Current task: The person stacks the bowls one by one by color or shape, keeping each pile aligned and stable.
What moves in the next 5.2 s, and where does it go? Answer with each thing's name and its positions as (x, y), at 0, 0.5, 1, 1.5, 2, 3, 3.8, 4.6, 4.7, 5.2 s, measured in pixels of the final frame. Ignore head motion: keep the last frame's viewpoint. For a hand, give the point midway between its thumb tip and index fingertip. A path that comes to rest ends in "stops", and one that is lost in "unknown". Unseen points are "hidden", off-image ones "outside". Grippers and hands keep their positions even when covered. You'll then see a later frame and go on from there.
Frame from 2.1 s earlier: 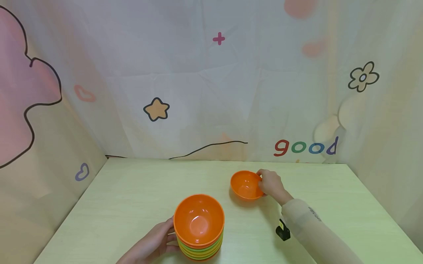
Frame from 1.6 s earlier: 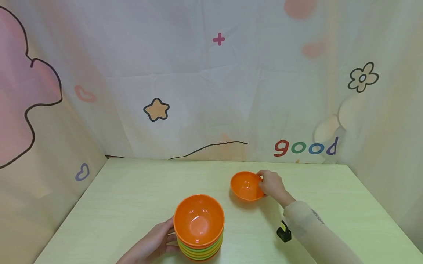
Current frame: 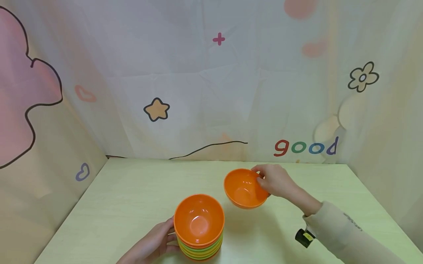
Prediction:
orange plastic bowl: (247, 188) (244, 188) (237, 190) (224, 194) (211, 201) (199, 214) stops
right hand: (252, 175) (250, 173) (242, 172) (230, 175) (219, 180) (208, 188) stops

